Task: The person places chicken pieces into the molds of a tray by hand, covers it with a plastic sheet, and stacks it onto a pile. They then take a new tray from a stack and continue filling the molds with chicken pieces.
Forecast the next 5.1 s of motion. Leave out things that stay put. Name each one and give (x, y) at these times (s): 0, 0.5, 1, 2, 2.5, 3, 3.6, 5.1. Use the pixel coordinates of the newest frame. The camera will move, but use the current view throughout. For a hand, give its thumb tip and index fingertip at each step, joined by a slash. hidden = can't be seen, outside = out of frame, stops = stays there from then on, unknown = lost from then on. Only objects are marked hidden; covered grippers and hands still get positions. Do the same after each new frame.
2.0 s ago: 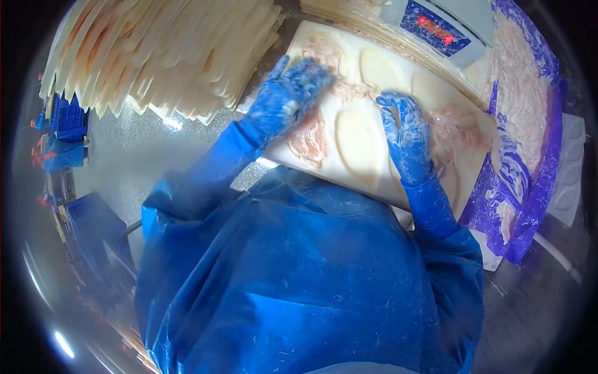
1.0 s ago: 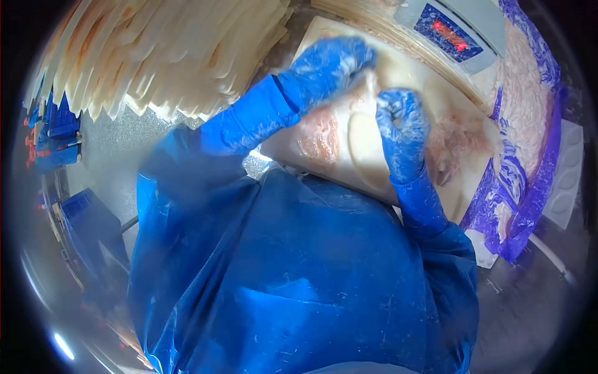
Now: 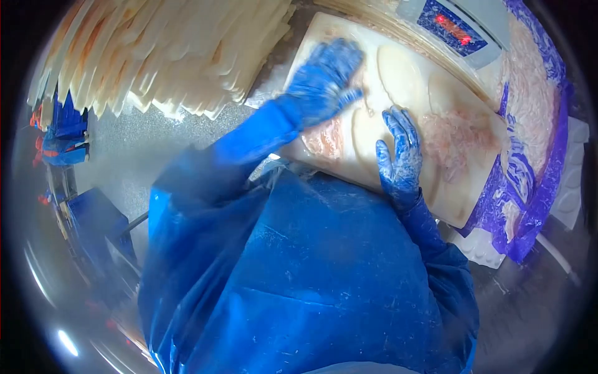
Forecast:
pink raw chicken piece: hidden hidden hidden (466, 128) (470, 134) (415, 98) (400, 90) (416, 78)
left hand: (360, 87)/(361, 45) (391, 43)/(389, 23) (373, 67)/(374, 31) (425, 112)/(438, 78) (464, 145)/(469, 123) (410, 123)/(419, 101) (386, 76)/(396, 64) (367, 59)/(366, 51)
right hand: (380, 144)/(385, 116) (385, 138)/(391, 114) (403, 140)/(407, 122) (470, 148)/(482, 139) (473, 145)/(478, 137) (454, 114)/(460, 106) (416, 105)/(420, 100) (442, 80)/(440, 73)

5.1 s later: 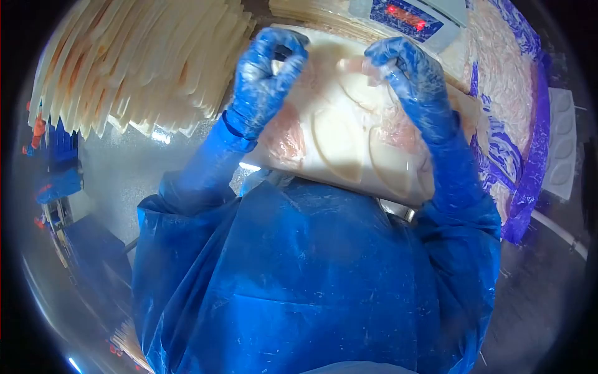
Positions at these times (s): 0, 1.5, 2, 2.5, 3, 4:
pink raw chicken piece: hidden (406, 133) (412, 143) (418, 152) (351, 152) (345, 150)
left hand: (305, 59)/(302, 52) (394, 122)/(395, 86) (405, 130)/(418, 122) (401, 150)/(407, 136) (340, 147)/(344, 135) (324, 155)/(337, 145)
right hand: (386, 64)/(382, 58) (441, 152)/(442, 146) (418, 148)/(424, 137) (434, 152)/(428, 146) (361, 138)/(363, 130) (358, 157)/(354, 146)

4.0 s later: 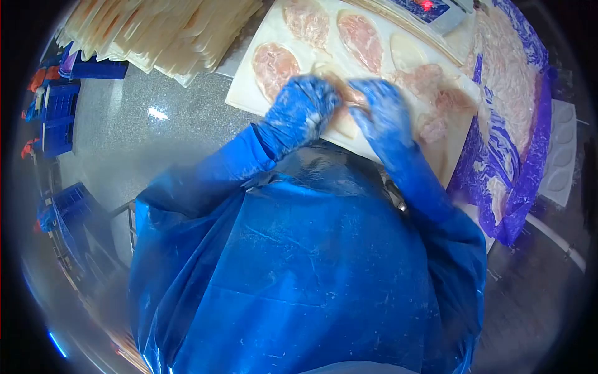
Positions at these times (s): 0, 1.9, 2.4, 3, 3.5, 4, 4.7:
pink raw chicken piece: (344, 95) (365, 91) stops
pink raw chicken piece: (420, 81) (420, 81) (420, 81) (424, 81) (416, 70) (411, 73) (402, 50)
left hand: (321, 104)/(336, 95) (365, 157)/(367, 110) (368, 153)/(383, 115) (417, 57)/(417, 57) (392, 61)/(407, 58) (406, 64)/(417, 46) (440, 90)/(445, 59)
right hand: (356, 111)/(353, 98) (392, 151)/(389, 129) (415, 137)/(416, 118) (442, 74)/(441, 73) (433, 83)/(432, 69) (425, 65)/(417, 48) (472, 117)/(474, 103)

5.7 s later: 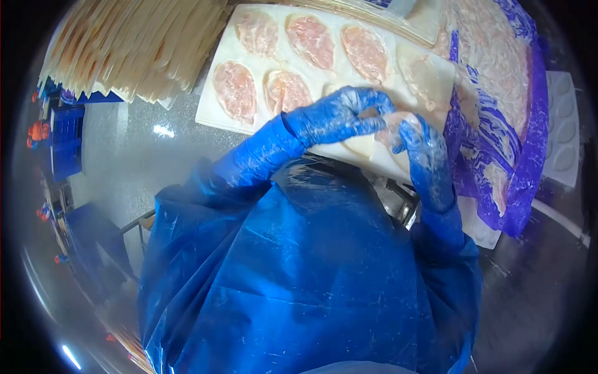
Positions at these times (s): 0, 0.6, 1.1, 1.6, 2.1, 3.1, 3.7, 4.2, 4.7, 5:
pink raw chicken piece: (392, 126) (355, 130) (346, 115) (344, 116) (332, 121) (353, 130) stops
pink raw chicken piece: (401, 118) (401, 118) (401, 118) (401, 118) (401, 118) (416, 134) (419, 144) (404, 142) stops
thin pale chicken scrap: (428, 82) (428, 82) (428, 82) (428, 82) (428, 82) (428, 82) (428, 82) (428, 82) (434, 109) (450, 104)
left hand: (384, 127)/(391, 114) (338, 119)/(348, 111) (319, 110)/(325, 101) (323, 142)/(339, 116) (325, 141)/(335, 114) (403, 131)/(404, 118) (412, 121)/(423, 117) (383, 132)/(405, 126) (417, 117)/(434, 97) (447, 107)/(451, 98)
right hand: (400, 129)/(392, 122) (373, 133)/(374, 125) (365, 134)/(353, 119) (356, 132)/(354, 112) (335, 123)/(337, 92) (420, 132)/(418, 123) (448, 135)/(455, 120) (407, 175)/(409, 157) (442, 123)/(448, 108) (459, 105)/(458, 98)

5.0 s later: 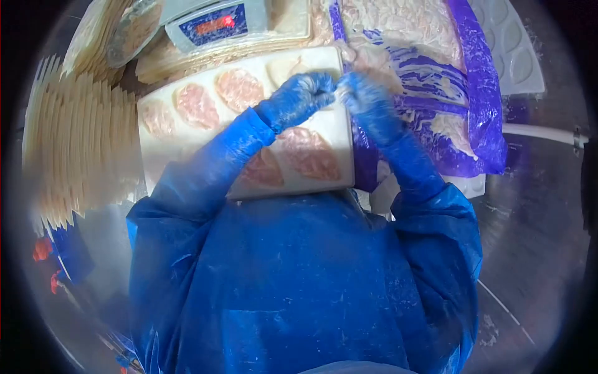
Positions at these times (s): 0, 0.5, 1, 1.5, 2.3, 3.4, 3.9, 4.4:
thin pale chicken scrap: (340, 91) (367, 65) hidden hidden hidden hidden hidden hidden
pale raw chicken piece: hidden hidden (362, 53) (288, 83) (288, 86) (280, 89) stops
left hand: (334, 98)/(337, 85) (318, 70)/(311, 35) (274, 46)/(277, 30) (290, 85)/(302, 73) (292, 106)/(288, 72) (253, 59)/(242, 33) (231, 142)/(214, 108) (298, 179)/(284, 138)
right hand: (348, 88)/(345, 80) (373, 67)/(374, 54) (379, 58)/(371, 40) (314, 87)/(311, 72) (326, 129)/(315, 111) (328, 53)/(321, 44) (321, 48)/(325, 47) (317, 41)/(326, 39)

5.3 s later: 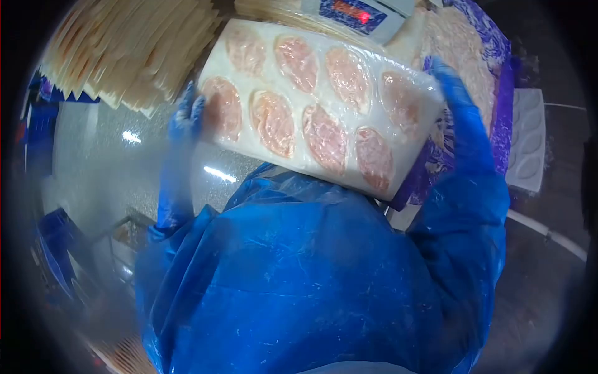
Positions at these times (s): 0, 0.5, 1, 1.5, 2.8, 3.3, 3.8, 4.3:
white plastic mold tray: (318, 101) (316, 108) (395, 17) (410, 9) hidden hidden hidden hidden
handful of raw chicken pieces: hidden hidden hidden hidden (461, 79) (432, 103) (427, 125) (392, 105)
left hand: (202, 100)/(192, 86) (180, 85)/(184, 69) outside outside (405, 83)/(407, 80) (420, 106)/(436, 91) (432, 114)/(433, 110) (395, 105)/(399, 80)
right hand: (426, 77)/(426, 75) (419, 173)/(416, 164) (457, 67)/(460, 62) (468, 74)/(467, 67) (433, 103)/(433, 94) (437, 108)/(442, 97) (426, 131)/(441, 111) (395, 115)/(401, 83)

